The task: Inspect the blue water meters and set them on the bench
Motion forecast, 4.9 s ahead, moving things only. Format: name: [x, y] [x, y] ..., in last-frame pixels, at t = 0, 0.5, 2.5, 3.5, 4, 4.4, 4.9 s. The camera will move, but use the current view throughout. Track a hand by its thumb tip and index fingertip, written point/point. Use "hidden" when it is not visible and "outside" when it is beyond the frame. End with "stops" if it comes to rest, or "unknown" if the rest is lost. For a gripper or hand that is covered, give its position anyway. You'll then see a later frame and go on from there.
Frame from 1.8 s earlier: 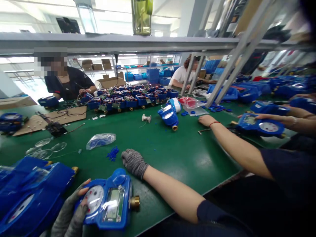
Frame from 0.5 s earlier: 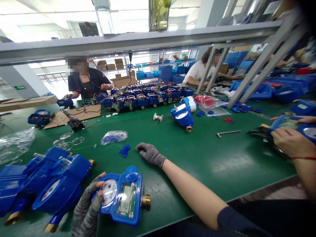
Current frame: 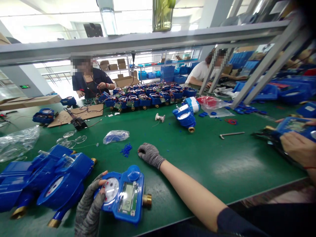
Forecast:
blue water meter: [122, 194] [123, 193] [97, 190] [89, 161] stops
blue water meter: [185, 117] [185, 117] [185, 117] [185, 117] [172, 138] [159, 161] [137, 199]
blue water meter: [64, 182] [64, 182] [64, 180] [64, 164] stops
left hand: [103, 191]/[102, 182] [103, 191]/[103, 184] [69, 193]/[50, 188] unknown
right hand: [140, 154]/[139, 153] [143, 169]/[141, 168] [116, 188]/[120, 176] [165, 120]/[166, 115] unknown

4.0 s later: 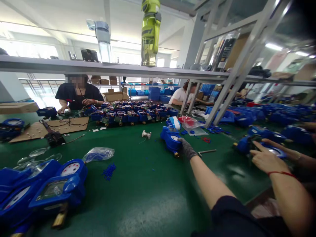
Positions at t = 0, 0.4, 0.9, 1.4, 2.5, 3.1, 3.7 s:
blue water meter: [157, 156] [144, 182] outside [113, 229] [111, 228] [112, 233] outside

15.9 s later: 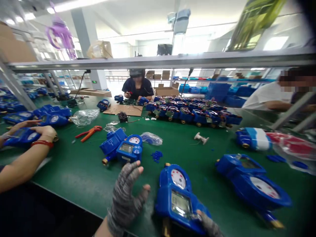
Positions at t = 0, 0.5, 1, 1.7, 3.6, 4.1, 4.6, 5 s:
blue water meter: hidden hidden [138, 164] [110, 148] [150, 178] [159, 187] [159, 187] [158, 178]
blue water meter: [113, 144] [113, 144] [108, 143] [80, 140] [76, 146] stops
left hand: [142, 182]/[139, 168] [113, 147]/[108, 143] [109, 153]/[104, 146] [83, 145]/[73, 140] [147, 191]/[150, 193] unknown

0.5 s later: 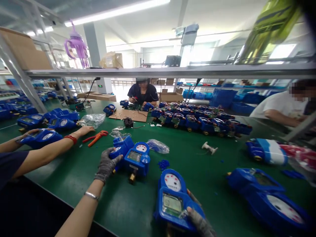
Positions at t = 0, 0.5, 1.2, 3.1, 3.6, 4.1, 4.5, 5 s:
blue water meter: hidden [147, 175] [119, 156] [160, 191] [176, 205] [176, 205] [171, 193] [162, 196]
blue water meter: [120, 151] [115, 150] [89, 145] [85, 152] stops
left hand: [120, 153]/[115, 149] [116, 160]/[111, 153] [92, 151]/[82, 145] [156, 204]/[158, 206] unknown

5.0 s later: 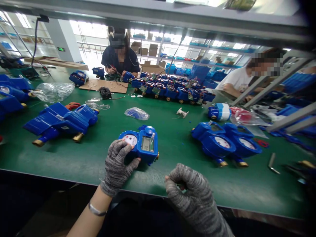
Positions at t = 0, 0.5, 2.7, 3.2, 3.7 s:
right hand: [170, 177]/[173, 186] [166, 175]/[166, 183] [151, 170]/[154, 175] unknown

